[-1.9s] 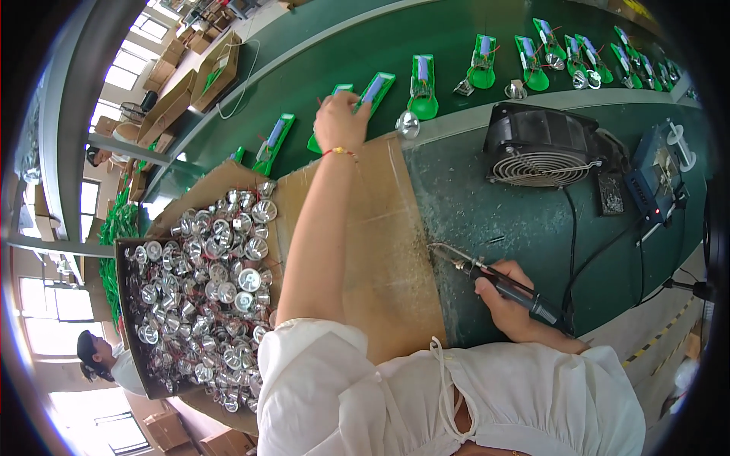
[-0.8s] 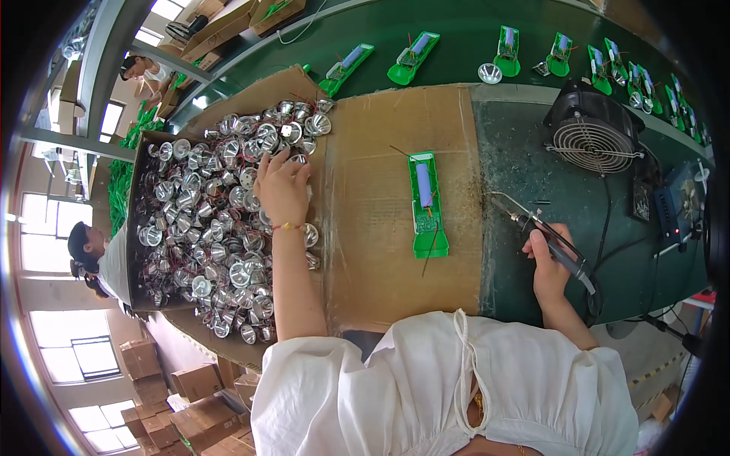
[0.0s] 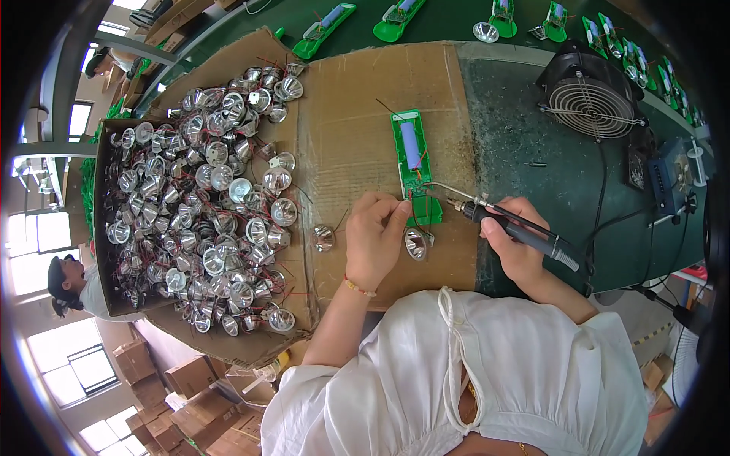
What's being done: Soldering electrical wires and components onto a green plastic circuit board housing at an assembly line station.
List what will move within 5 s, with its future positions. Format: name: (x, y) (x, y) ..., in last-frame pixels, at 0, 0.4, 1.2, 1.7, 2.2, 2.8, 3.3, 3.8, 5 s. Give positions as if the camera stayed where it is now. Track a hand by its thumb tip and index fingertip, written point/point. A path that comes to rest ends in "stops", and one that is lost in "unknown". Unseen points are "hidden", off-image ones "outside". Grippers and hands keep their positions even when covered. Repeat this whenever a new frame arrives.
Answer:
left hand: (405, 202)/(402, 207) (369, 194)/(373, 200) (373, 205)/(373, 208) (412, 206)/(407, 209) (410, 202)/(406, 210) (412, 203)/(408, 210) stops

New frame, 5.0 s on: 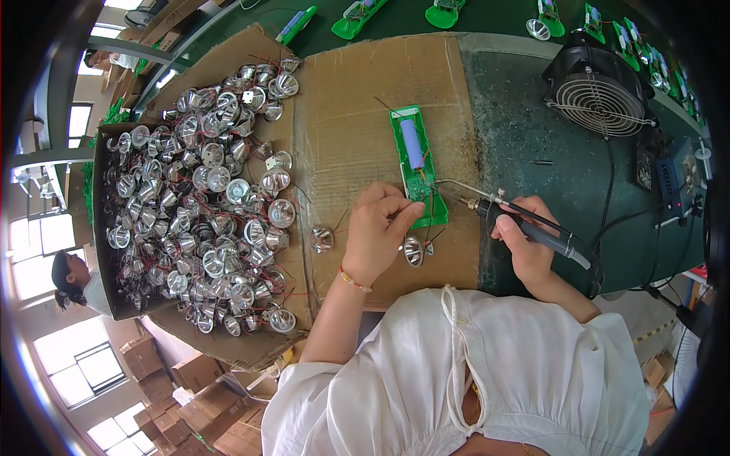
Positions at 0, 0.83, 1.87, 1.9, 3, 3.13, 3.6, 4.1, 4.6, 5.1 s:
soldering iron: (529, 230) (521, 227) (540, 228) (542, 229) (553, 217) (553, 214) (554, 213) (578, 216) (553, 246) (529, 234)
green housing with battery: (417, 166) (417, 166) (414, 164) (417, 165) (462, 14) stops
green housing with battery: (446, 10) (446, 10) (446, 10) (446, 10) (446, 10) outside (462, 65) (448, 164) stops
silver reflector with wires: (413, 251) (413, 251) (415, 253) (417, 253) (435, 12) stops
silver reflector with wires: (323, 239) (323, 239) (323, 239) (323, 239) (323, 239) (323, 239) (323, 239) (323, 239) (396, 235) (414, 230)
left hand: (418, 205)/(412, 212) (413, 200)/(407, 207) (413, 207)/(408, 214) (413, 206)/(407, 213) (437, 3)/(423, 5) (471, 6)/(454, 2) (430, 96)/(418, 106) (428, 264)/(427, 220) (410, 214)/(403, 209) (420, 192)/(410, 197)
right hand: (499, 215)/(505, 207) (489, 215)/(496, 206) (509, 216)/(516, 206) (507, 214)/(514, 205) (518, 194)/(524, 191) (520, 193)/(527, 189) (520, 191)/(525, 188) (556, 193)/(558, 186) (524, 232)/(530, 221) (495, 220)/(502, 211)

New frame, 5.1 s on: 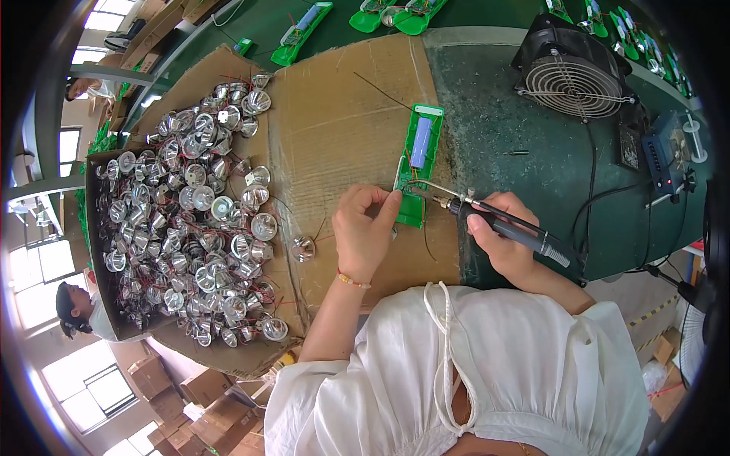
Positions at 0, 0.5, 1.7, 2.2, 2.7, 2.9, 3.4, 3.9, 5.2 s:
soldering iron: (508, 228) (516, 229) (524, 236) (542, 229) (548, 221) (542, 222) (549, 215) (551, 201) (517, 236)
green housing with battery: (417, 165) (417, 165) (417, 165) (423, 163) (488, 25) (515, 4) stops
green housing with battery: (373, 11) (373, 11) (373, 11) (373, 11) (373, 11) (373, 11) (384, 55) (412, 168) (412, 168)
silver reflector with wires: (392, 233) (394, 232) hidden (400, 244) (459, 70) (493, 24) stops
left hand: (396, 194)/(387, 200) (397, 191)/(389, 200) (413, 205)/(406, 208) (402, 198)/(398, 199) (444, 36)/(437, 44) outside (363, 83)/(356, 93) (293, 202)/(259, 188) (396, 212)/(393, 214)
right hand: (471, 216)/(478, 207) (484, 217)/(488, 207) (488, 221)/(494, 214) (513, 209)/(517, 204) (512, 198)/(517, 196) (507, 202)/(513, 198) (519, 199)/(522, 195) (530, 182)/(528, 181) (485, 228)/(493, 216)

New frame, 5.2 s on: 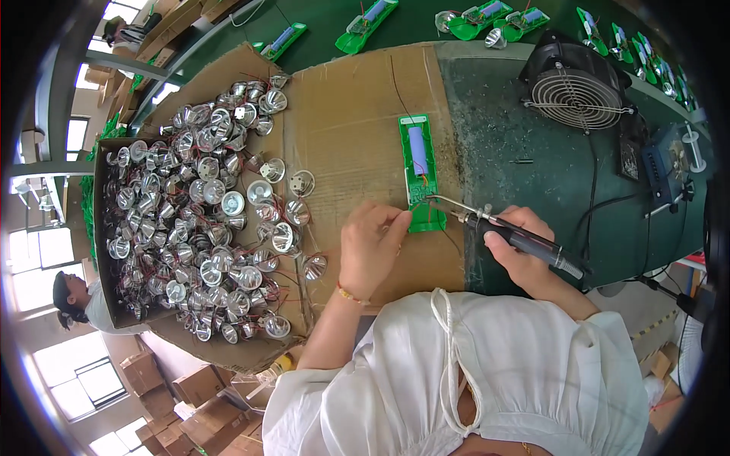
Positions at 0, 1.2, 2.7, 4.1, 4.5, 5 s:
soldering iron: (521, 241) (534, 242) (528, 235) (542, 220) (552, 212) (553, 212)
green housing with battery: (367, 25) (367, 25) (367, 25) (400, 133) (420, 186) (426, 190)
left hand: (405, 215)/(401, 217) (426, 231)/(421, 227) (408, 206)/(403, 214) (382, 170)/(371, 173) (401, 226)/(393, 235) (406, 233)/(391, 217)
right hand: (490, 232)/(498, 221) (504, 227)/(509, 220) (497, 222)/(503, 214) (512, 202)/(517, 201) (522, 190)/(523, 189) (522, 189)/(521, 187)

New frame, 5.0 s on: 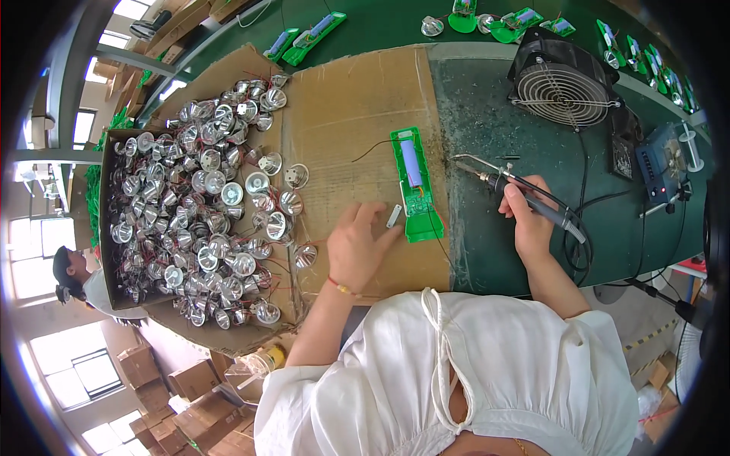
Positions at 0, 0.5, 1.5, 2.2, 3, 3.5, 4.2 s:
soldering iron: (541, 207) (537, 208) (534, 206) (544, 204) (538, 240) (490, 251) (496, 250)
green housing with battery: (415, 185) (415, 185) (411, 188) (416, 177) (398, 187) stops
silver reflector with wires: (305, 255) (305, 255) (305, 255) (305, 255) (357, 258) (388, 258) (388, 259)
small white plastic piece: (395, 215) (375, 188) (406, 135) (406, 126) (392, 138) stops
left hand: (395, 226)/(381, 210) (373, 196)/(373, 181) (397, 133)/(391, 133) (436, 223)/(430, 185) (361, 231)/(355, 232) (392, 222)/(385, 223) (392, 222)/(386, 223)
right hand: (508, 185)/(509, 183) (505, 186)/(508, 185) (502, 187)/(505, 185) (517, 178)/(514, 180) (503, 219)/(506, 211) (459, 240)/(468, 236) (464, 241)/(471, 234)

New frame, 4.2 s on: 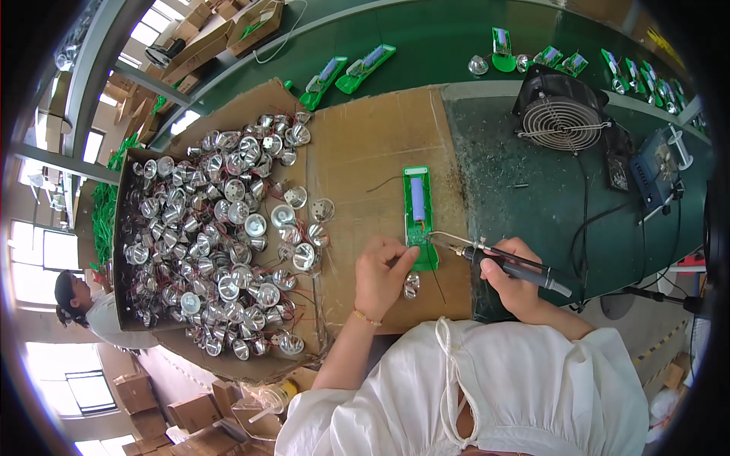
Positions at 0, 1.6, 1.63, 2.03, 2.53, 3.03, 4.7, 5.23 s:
soldering iron: (513, 267) (513, 262) (514, 261) (542, 230) (525, 232) (535, 225) stops
green housing with battery: (420, 218) (419, 214) (417, 215) (426, 195) (463, 58) stops
green housing with battery: (365, 68) (365, 68) (365, 68) (365, 68) (365, 68) (393, 48) (414, 212) (414, 212)
silver reflector with wires: (412, 285) (404, 282) (403, 284) (422, 266) (432, 75) stops
silver reflector with wires: hidden hidden hidden hidden hidden hidden (340, 254) (353, 265)
small white plastic piece: (415, 171) (414, 166) (413, 167) (420, 150) hidden hidden hidden hidden
left hand: (414, 249)/(408, 251) (418, 247)/(412, 252) (417, 249)/(411, 252) (415, 231)/(408, 236) (396, 72)/(389, 48) (386, 83)/(396, 61) (347, 260)/(325, 253) (344, 241)/(340, 237)
right hand: (484, 262)/(489, 255) (484, 251)/(491, 245) (485, 251)/(492, 245) (516, 212)/(521, 212) (498, 219)/(504, 217) (506, 210)/(510, 210) (514, 205)/(516, 204) (513, 206)/(514, 205)

